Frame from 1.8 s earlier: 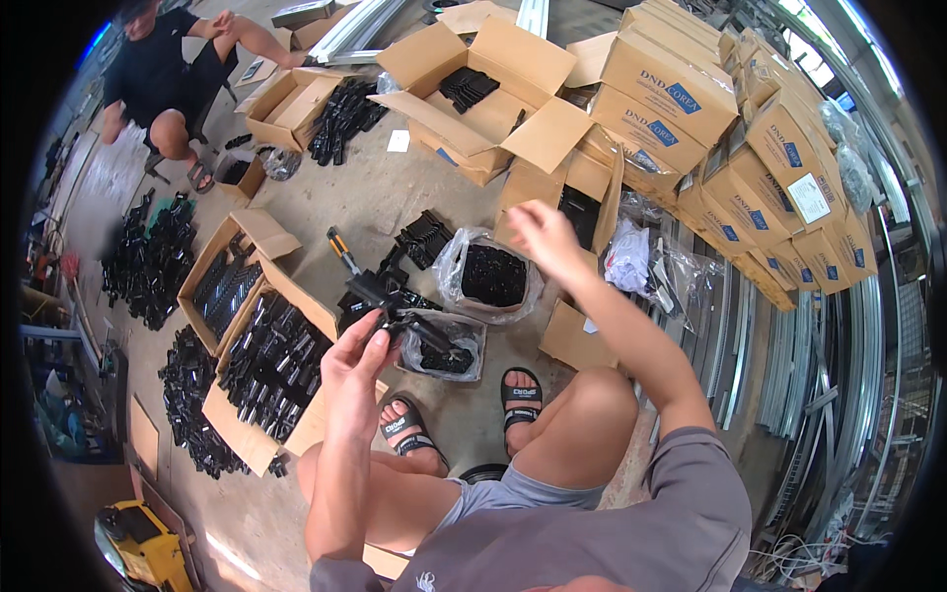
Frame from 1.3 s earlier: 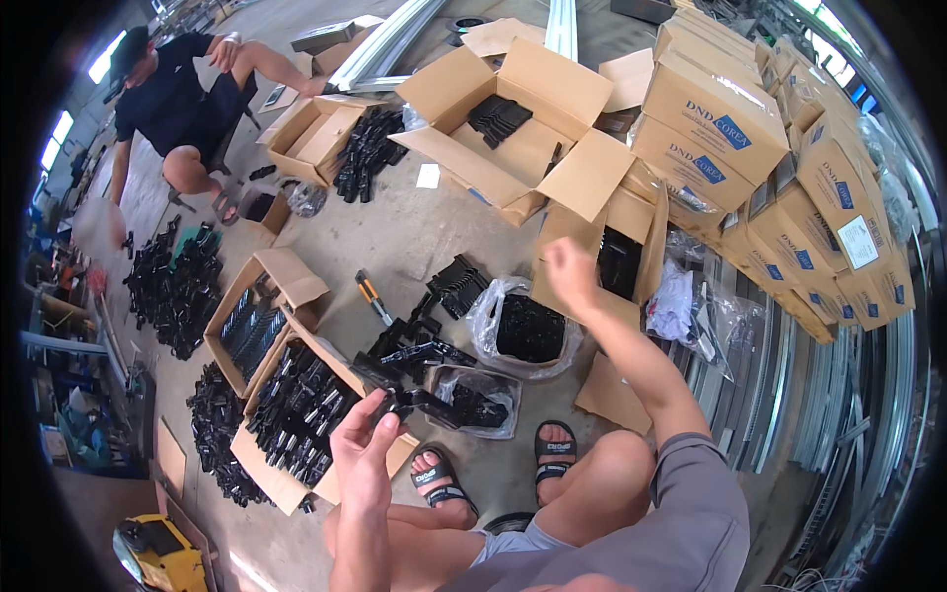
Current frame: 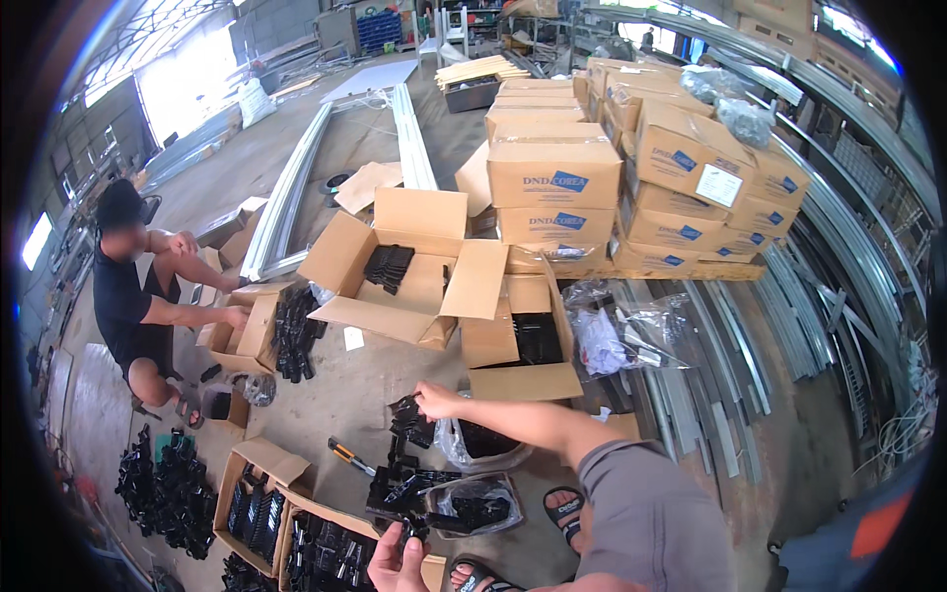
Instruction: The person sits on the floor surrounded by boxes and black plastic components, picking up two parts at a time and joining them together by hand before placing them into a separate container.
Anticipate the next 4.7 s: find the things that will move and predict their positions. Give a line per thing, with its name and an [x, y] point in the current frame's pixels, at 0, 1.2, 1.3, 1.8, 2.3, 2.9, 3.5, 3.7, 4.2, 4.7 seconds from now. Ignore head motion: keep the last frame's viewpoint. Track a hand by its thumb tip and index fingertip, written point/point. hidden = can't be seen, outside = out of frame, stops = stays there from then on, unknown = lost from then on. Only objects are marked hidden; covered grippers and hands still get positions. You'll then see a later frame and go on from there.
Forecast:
black metal pipe joint assembly: [416, 522] [454, 515] [449, 526] [455, 516] [468, 523] [470, 534] [462, 519] [455, 526] [451, 532] [413, 543]
black metal half clamp: [413, 406] [472, 452] [470, 480] [466, 495] [473, 503] [475, 512] [471, 492] [468, 498] [468, 508] [434, 533]
left hand: [418, 544]/[402, 525] [445, 528]/[430, 505] [442, 535]/[427, 513] [462, 523]/[442, 503] [468, 528]/[452, 510] [473, 544]/[454, 529] [502, 525]/[455, 492] [493, 515]/[453, 493] [487, 527]/[463, 512] [428, 540]/[422, 521]
right hand: [418, 400]/[414, 396] [468, 464]/[460, 454] [463, 482]/[456, 477] [468, 498]/[454, 480] [475, 510]/[465, 496] [477, 518]/[463, 503] [471, 493]/[462, 487] [472, 505]/[462, 495] [475, 517]/[466, 505] [474, 423]/[477, 425]

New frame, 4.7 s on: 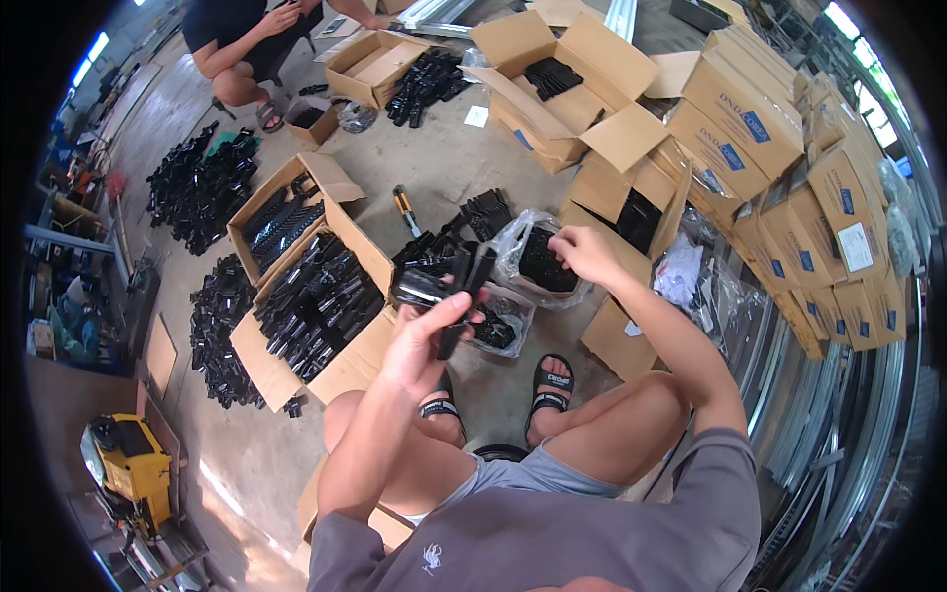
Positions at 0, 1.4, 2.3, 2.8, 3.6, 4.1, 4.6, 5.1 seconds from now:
black metal pipe joint assembly: [442, 293] [373, 273] [415, 281] [431, 282] [451, 291] [474, 299] [449, 295] [424, 301]
black metal half clamp: [469, 296] [393, 268] [434, 262] [451, 264] [464, 278] [473, 289] [450, 285] [415, 286]
small black bolt: [553, 246] [412, 256] hidden hidden hidden hidden hidden hidden
left hand: [462, 296]/[464, 279] [382, 266]/[395, 254] [437, 289]/[414, 262] [450, 293]/[432, 265] [459, 303]/[435, 274] [431, 291]/[449, 271] [431, 287]/[444, 277] [407, 293]/[413, 279]
right hand: [553, 242]/[553, 246] [427, 258]/[433, 244] [458, 265]/[447, 257] [466, 272]/[459, 256] [469, 282]/[470, 272] [486, 272]/[484, 265] [461, 271]/[465, 255] [485, 327]/[485, 318]

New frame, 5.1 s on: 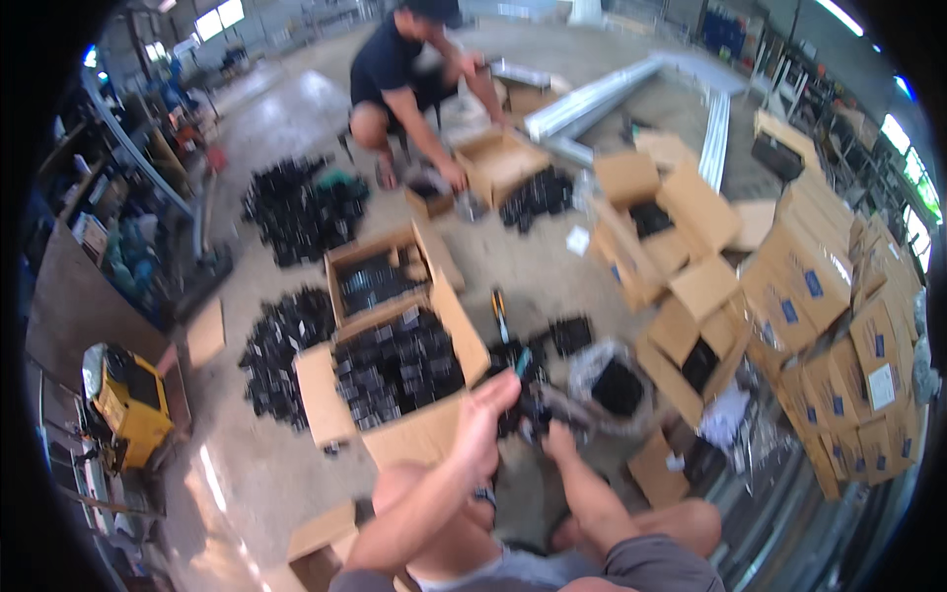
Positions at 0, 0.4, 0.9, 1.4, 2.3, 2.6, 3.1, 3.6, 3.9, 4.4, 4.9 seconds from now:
black metal pipe joint assembly: [525, 397] [543, 403] [551, 408] [544, 397] [571, 369] [580, 379] [590, 379] [584, 375] stops
black metal half clamp: [521, 382] [542, 392] [552, 395] [547, 385] [576, 361] [588, 372] [598, 371] [593, 366] [585, 372] stops
small metal nut: hidden hidden hidden [606, 393] [582, 376] [591, 385] [603, 385] [597, 379] stops
left hand: [514, 386]/[518, 375] [538, 389]/[543, 379] [547, 395]/[552, 383] [541, 394]/[544, 379] [568, 381]/[558, 355] [581, 387]/[571, 360] [590, 389]/[583, 360] [586, 385]/[577, 359] stops
right hand: [543, 434]/[545, 425] [543, 437]/[549, 432] [550, 428]/[557, 424] [616, 392]/[617, 384] [586, 384]/[588, 371] [595, 387]/[597, 382] [605, 390]/[609, 385] [600, 388]/[603, 382] stops

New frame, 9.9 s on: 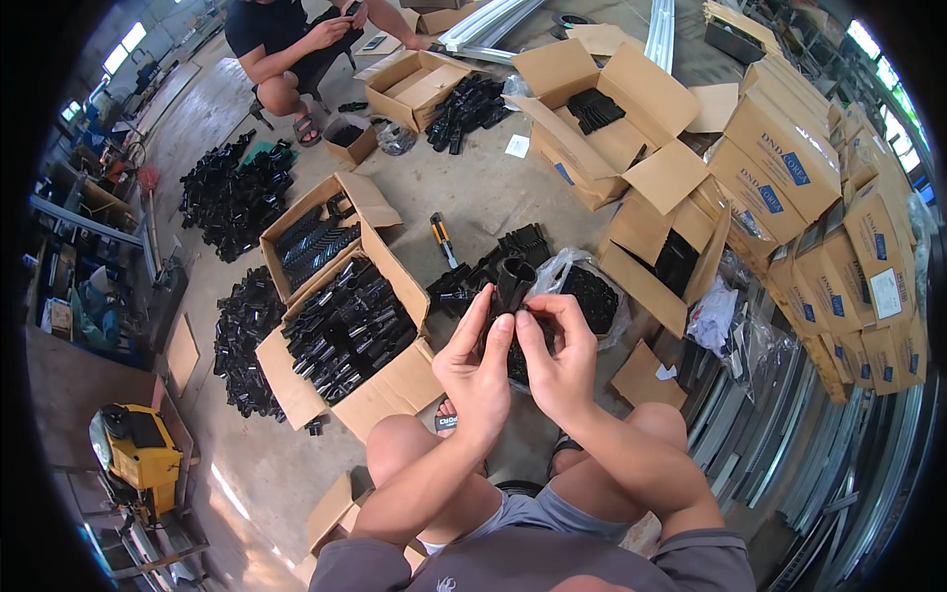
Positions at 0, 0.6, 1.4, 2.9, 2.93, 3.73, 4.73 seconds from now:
black metal pipe joint assembly: [509, 296] [500, 310] [510, 319] [548, 336] [548, 335] [541, 321] [528, 319]
black metal half clamp: [512, 289] [494, 291] [510, 309] [553, 325] [553, 324] [542, 314] [522, 309]
left hand: [506, 321]/[487, 290] [483, 304]/[489, 282] [505, 322]/[495, 295] [547, 380]/[542, 342] [548, 381]/[544, 343] [539, 368]/[536, 337] [518, 363]/[518, 329]
right hand: [522, 319]/[530, 301] [539, 319]/[547, 291] [528, 320]/[537, 312] [564, 316]/[565, 295] [565, 315]/[566, 294] [547, 336]/[555, 299] [522, 346]/[539, 300]

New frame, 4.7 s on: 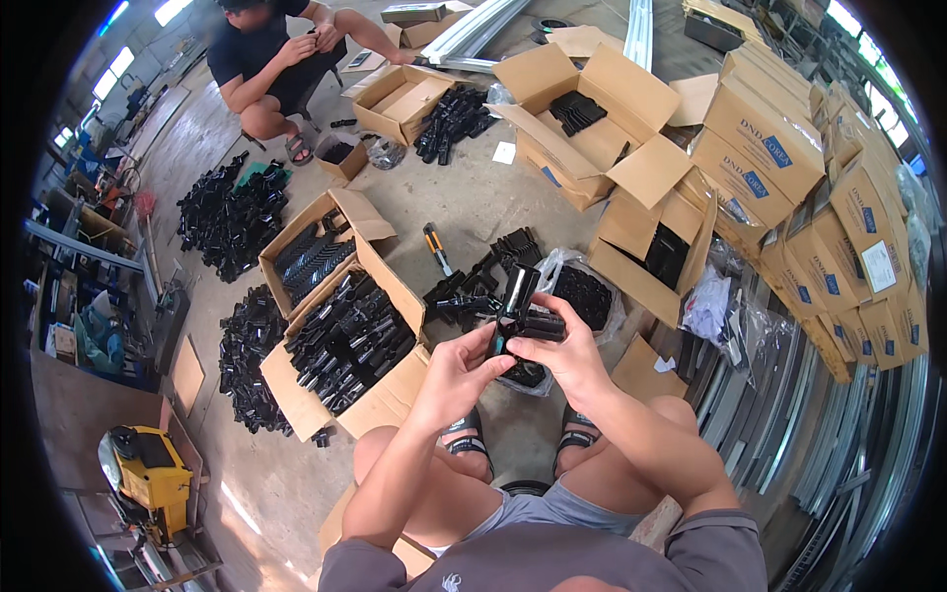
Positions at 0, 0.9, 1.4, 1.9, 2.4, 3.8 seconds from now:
black metal pipe joint assembly: [519, 317] [512, 320] [464, 299] [490, 324] [504, 318] [486, 333]
black metal half clamp: [513, 308] [506, 311] [467, 292] [496, 319] [511, 313] [488, 331]
small black bolt: hidden hidden hidden [573, 316] [591, 308] [483, 330]
left hand: [512, 360]/[511, 327] [515, 367]/[502, 327] [448, 343]/[438, 315] [480, 352]/[474, 324] [490, 348]/[485, 321] [492, 346]/[469, 320]
right hand: [515, 343]/[530, 299] [509, 348]/[523, 309] [583, 301]/[589, 297] [573, 318]/[573, 317] [601, 294]/[592, 297] [494, 330]/[491, 326]

